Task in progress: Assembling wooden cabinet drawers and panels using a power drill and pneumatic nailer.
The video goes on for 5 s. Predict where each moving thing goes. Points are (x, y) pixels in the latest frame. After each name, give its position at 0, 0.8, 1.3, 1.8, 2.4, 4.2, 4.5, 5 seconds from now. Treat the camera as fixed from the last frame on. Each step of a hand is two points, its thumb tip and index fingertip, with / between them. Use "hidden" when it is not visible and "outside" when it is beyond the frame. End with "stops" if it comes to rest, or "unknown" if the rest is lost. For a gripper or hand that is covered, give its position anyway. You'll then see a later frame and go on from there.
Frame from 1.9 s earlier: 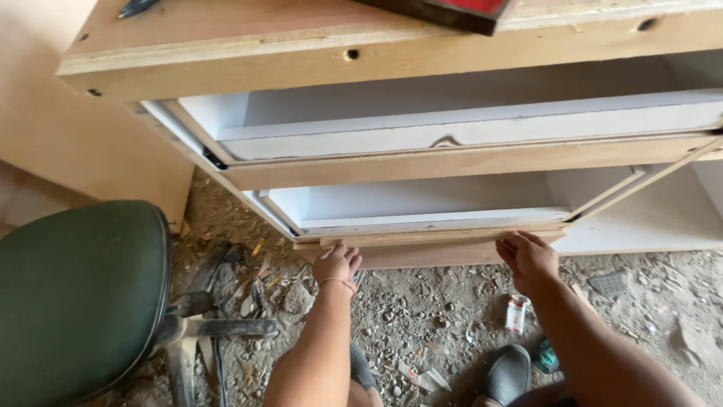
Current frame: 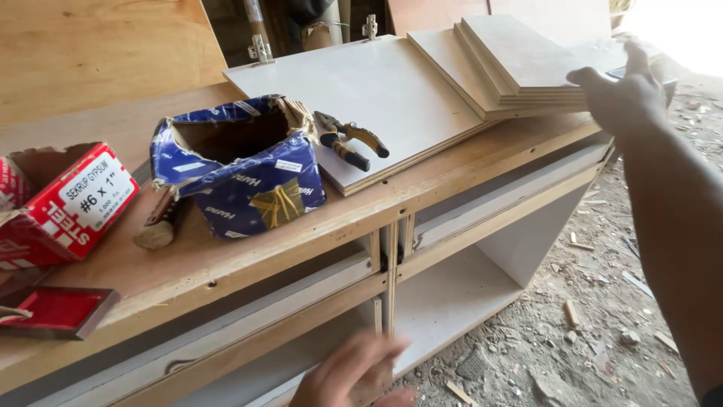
large plywood panel with one white face: (463, 70) (468, 70) (486, 105) (526, 160) (526, 174) outside (301, 393) (292, 372)
stack of small white boards: (525, 57) (530, 62) (537, 82) (532, 93) (543, 107) hidden hidden hidden
right hand: (590, 82)/(668, 32) (565, 77)/(587, 100) (559, 135)/(562, 100) (547, 144)/(581, 104) (572, 162)/(596, 137) (490, 370)/(488, 340) (343, 378)/(356, 341) (346, 348)/(350, 309)

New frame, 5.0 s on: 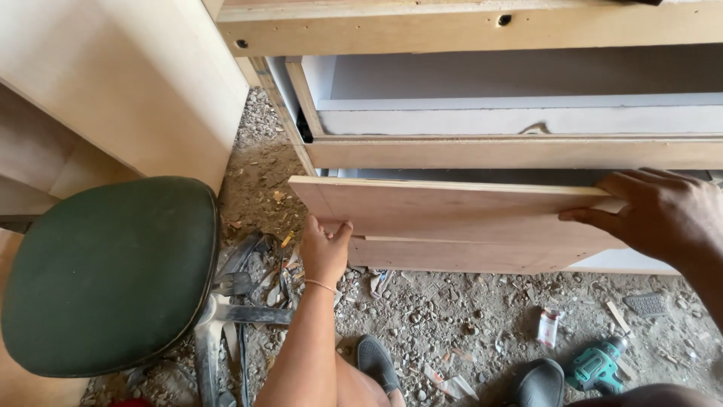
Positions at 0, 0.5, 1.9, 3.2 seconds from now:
right hand: (573, 222)/(597, 190) (565, 212)/(599, 180) (571, 202)/(615, 170) unknown

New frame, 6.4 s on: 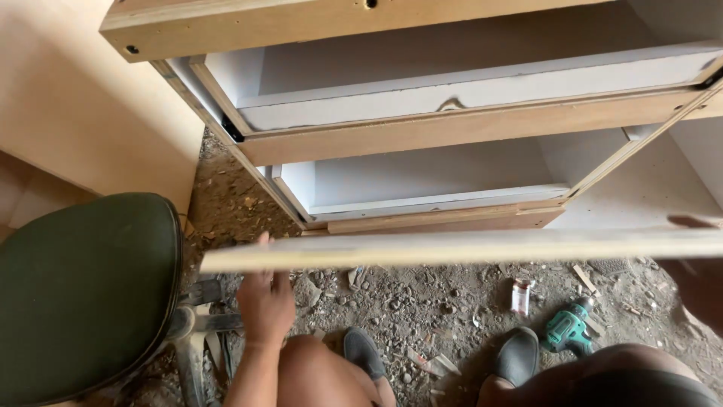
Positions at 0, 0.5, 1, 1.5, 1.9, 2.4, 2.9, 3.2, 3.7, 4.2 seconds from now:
large plywood panel with one white face: (474, 246) (453, 191) (449, 188) (441, 188) (443, 188) (430, 195) (430, 195) (452, 185) stops
left hand: (282, 259)/(265, 235) (285, 223)/(280, 223) (283, 218)/(274, 223) (283, 220)/(271, 221) (289, 222)/(275, 222) (294, 227)/(284, 225) (297, 226)/(285, 226) (303, 225)/(287, 221) (300, 223)/(287, 219) (300, 221)/(286, 215)
right hand: (670, 244)/(696, 223) (601, 194)/(640, 197) (597, 191)/(641, 185) (591, 194)/(641, 184) (587, 193)/(630, 181) (576, 197)/(605, 181) (576, 199)/(609, 181) (577, 199)/(609, 185) (587, 208)/(581, 200) (579, 196)/(583, 199)

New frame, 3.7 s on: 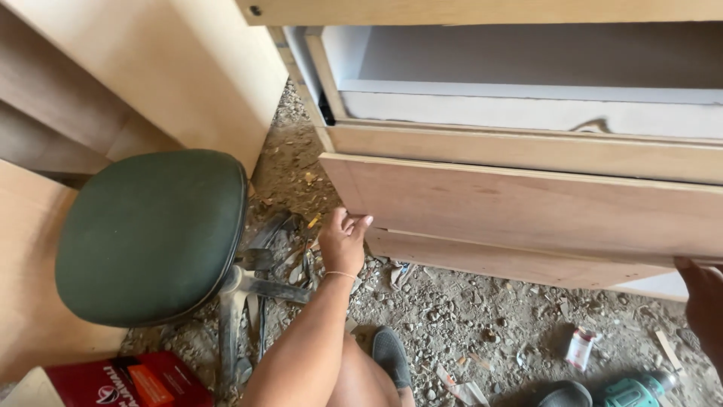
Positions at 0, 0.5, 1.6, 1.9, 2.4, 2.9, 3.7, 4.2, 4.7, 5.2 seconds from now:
large plywood panel with one white face: (531, 215) (530, 210) (531, 208) (532, 208) (534, 208) (538, 206) (531, 210) (536, 215) (549, 203) (551, 202)
left hand: (369, 219)/(357, 212) (370, 217)/(358, 208) (374, 215)/(360, 204) (373, 214)/(359, 204) (375, 214)/(362, 209) (363, 178)/(343, 160) (360, 218)/(350, 208) (359, 232)/(352, 225) (366, 232)/(357, 229) (391, 236)/(390, 232)
right hand: (688, 272)/(681, 263) (684, 257)/(686, 262) (692, 272)/(687, 264) (687, 261)/(692, 273) (685, 259)/(697, 269) (690, 256)/(695, 261) (686, 262)/outside (679, 271)/(717, 262) (628, 285)/(636, 287) (619, 260)/(617, 252)

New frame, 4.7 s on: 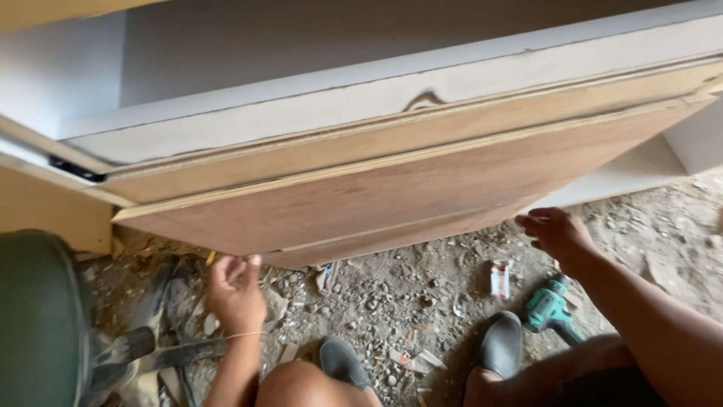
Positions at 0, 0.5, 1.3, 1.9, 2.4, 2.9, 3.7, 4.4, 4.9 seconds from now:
left hand: (256, 258)/(246, 257) (289, 250)/(288, 244) (286, 248)/(287, 244) (285, 248)/(287, 245) (288, 247)/(288, 242) (288, 246)/(286, 242) (252, 248)/(219, 242) (243, 252)/(229, 243) (244, 252)/(229, 242)
right hand: (519, 220)/(526, 218) (505, 202)/(503, 193) (507, 200)/(499, 196) (507, 201)/(499, 196) (509, 199)/(502, 194) (510, 200)/(503, 194) (548, 202)/(567, 199) (568, 176)/(578, 160) (574, 178)/(581, 162)

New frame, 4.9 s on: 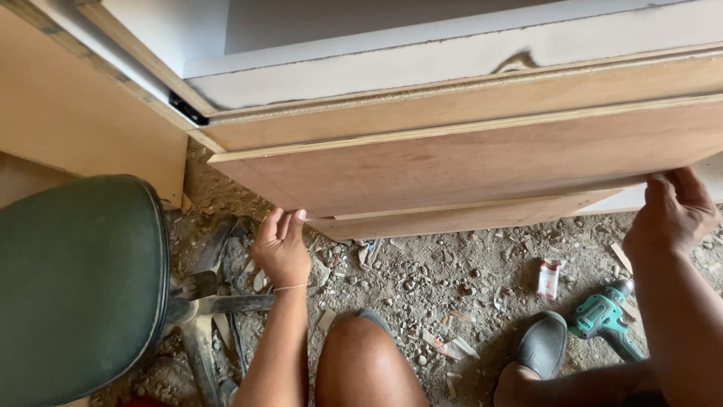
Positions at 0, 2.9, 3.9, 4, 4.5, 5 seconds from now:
large plywood panel with one white face: (486, 162) (373, 175) (407, 179) (411, 179) (396, 180) (405, 180)
blue pneumatic nailer: hidden outside (669, 239) (668, 239) (672, 237) (676, 238)
left hand: (302, 212)/(288, 201) (195, 184)/(186, 173) (247, 192)/(231, 175) (252, 194)/(233, 167) (239, 192)/(219, 173) (248, 195)/(229, 173)
right hand: (655, 174)/(667, 157) outside (623, 255)/(634, 256) (621, 253)/(632, 256) (626, 251)/(632, 253) (629, 252)/(637, 252)

